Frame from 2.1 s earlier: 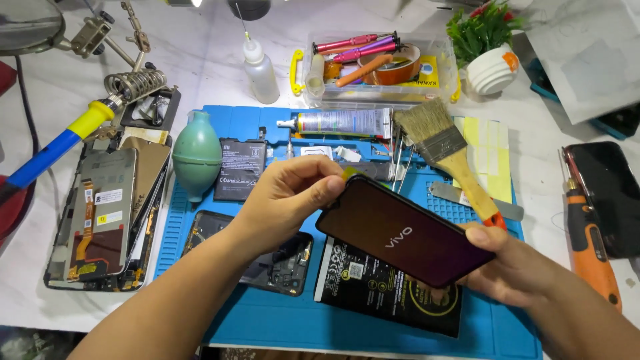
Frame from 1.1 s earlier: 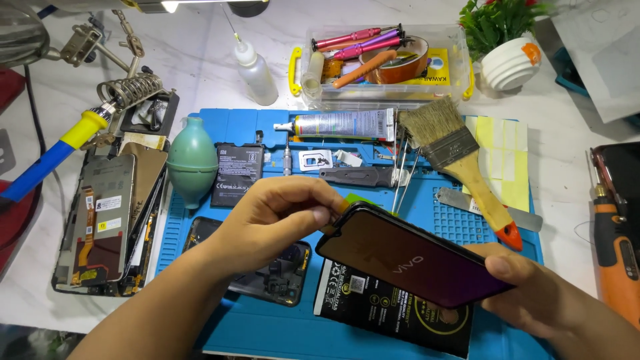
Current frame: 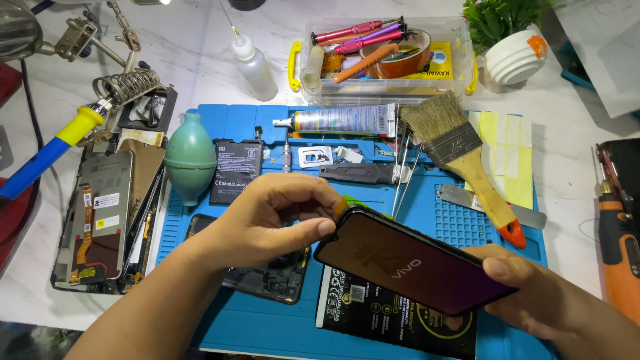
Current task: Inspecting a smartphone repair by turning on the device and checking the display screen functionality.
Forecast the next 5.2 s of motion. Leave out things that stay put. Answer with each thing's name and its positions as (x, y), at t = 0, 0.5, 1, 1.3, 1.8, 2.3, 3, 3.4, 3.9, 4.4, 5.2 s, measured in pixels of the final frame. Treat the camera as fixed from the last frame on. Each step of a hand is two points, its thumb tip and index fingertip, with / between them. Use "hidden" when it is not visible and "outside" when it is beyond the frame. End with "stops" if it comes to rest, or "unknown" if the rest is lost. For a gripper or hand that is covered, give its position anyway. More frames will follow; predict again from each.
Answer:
right hand: (488, 265)/(428, 291) (486, 264)/(430, 294) (488, 266)/(431, 295) (487, 265)/(436, 297) (488, 268)/(438, 299) (493, 270)/(440, 300) (488, 269)/(444, 300) (491, 268)/(443, 300) stops

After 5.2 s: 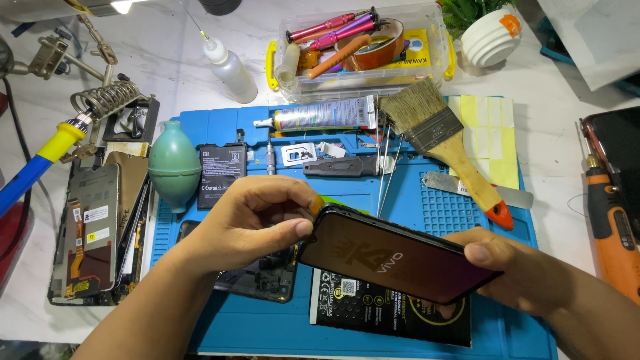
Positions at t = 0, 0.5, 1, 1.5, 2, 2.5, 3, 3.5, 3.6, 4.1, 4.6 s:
black Vivo smartphone: (397, 254) (397, 253) (401, 244) (400, 240) (401, 239) (400, 219) (401, 213) (399, 208) (399, 207) (397, 207) (397, 221)
left hand: (311, 224)/(315, 221) (311, 225)/(321, 215) (310, 216)/(329, 209) (313, 210)/(330, 202) (314, 211)/(329, 202) (308, 199)/(324, 190) (303, 194)/(318, 182) (300, 185)/(311, 175) (302, 184)/(313, 175) (297, 184)/(311, 176) (299, 195)/(316, 186)
right hand: (468, 250)/(425, 286) (470, 251)/(425, 286) (475, 215)/(418, 254) (468, 214)/(419, 240) (471, 209)/(455, 244) (501, 196)/(449, 194) (511, 189)/(454, 199) (496, 199)/(453, 194) (494, 199)/(458, 198) (500, 202)/(466, 208) (504, 194)/(449, 197)

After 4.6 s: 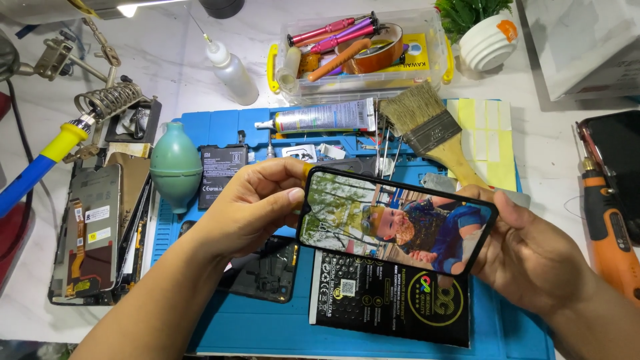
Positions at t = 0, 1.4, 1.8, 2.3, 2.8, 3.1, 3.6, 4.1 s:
black Vivo smartphone: (396, 221) (387, 234) (380, 251) (398, 273) (385, 260) (386, 257) (390, 256) (381, 243)
left hand: (300, 195)/(317, 186) (305, 203)/(324, 195) (314, 198)/(328, 197) (326, 216)/(346, 213) (320, 199)/(344, 201) (316, 196)/(347, 192) (319, 201)/(352, 190) (314, 198)/(351, 173)
right hand: (501, 194)/(448, 198) (473, 251)/(437, 217) (445, 283)/(401, 245) (428, 253)/(425, 268) (430, 307)/(402, 268) (424, 307)/(400, 254) (428, 254)/(405, 249) (435, 269)/(400, 242)

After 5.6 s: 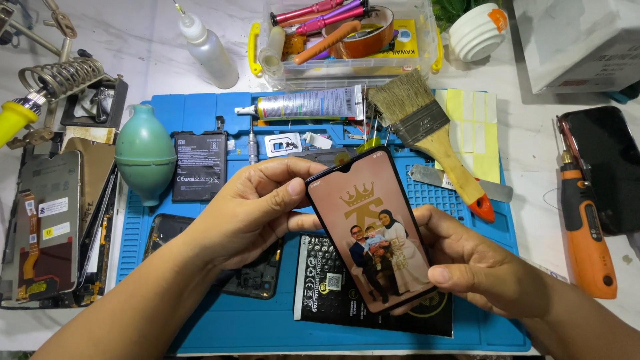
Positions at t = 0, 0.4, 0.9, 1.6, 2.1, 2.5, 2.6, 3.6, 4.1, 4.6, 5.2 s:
right hand: (433, 269)/(398, 232) (432, 268)/(400, 234) (430, 269)/(396, 235) (431, 271)/(393, 231) (431, 272)/(396, 238) (431, 273)/(398, 238) (431, 272)/(398, 238) (429, 279)/(397, 238) (428, 289)/(397, 238) stops

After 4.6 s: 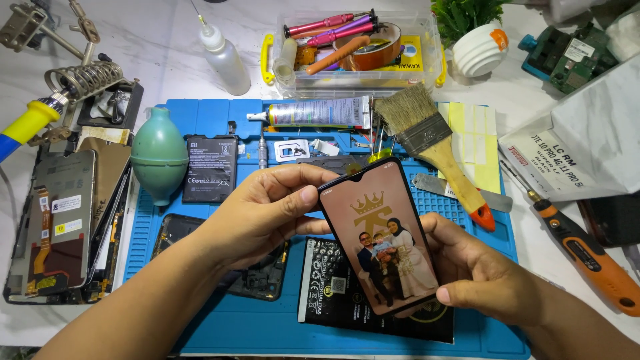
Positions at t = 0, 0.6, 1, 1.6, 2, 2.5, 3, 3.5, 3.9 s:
right hand: (435, 293)/(401, 244) (434, 292)/(402, 242) (434, 291)/(403, 243) (428, 291)/(404, 242) (432, 288)/(406, 231) (426, 287)/(396, 227) (412, 288)/(386, 224) (427, 298)/(395, 230) (423, 300)/(390, 230)

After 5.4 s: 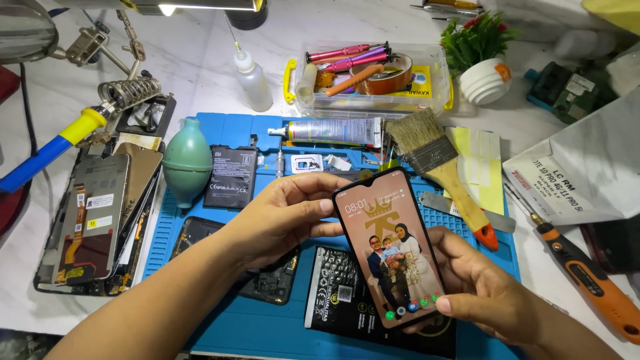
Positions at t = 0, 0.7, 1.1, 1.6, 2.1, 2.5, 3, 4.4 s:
left hand: (332, 207)/(351, 189) (331, 206)/(350, 190) (331, 206)/(350, 190) (334, 217)/(351, 191) (339, 225)/(351, 190) (338, 223)/(352, 191) (335, 218)/(351, 189) (338, 216)/(351, 186)

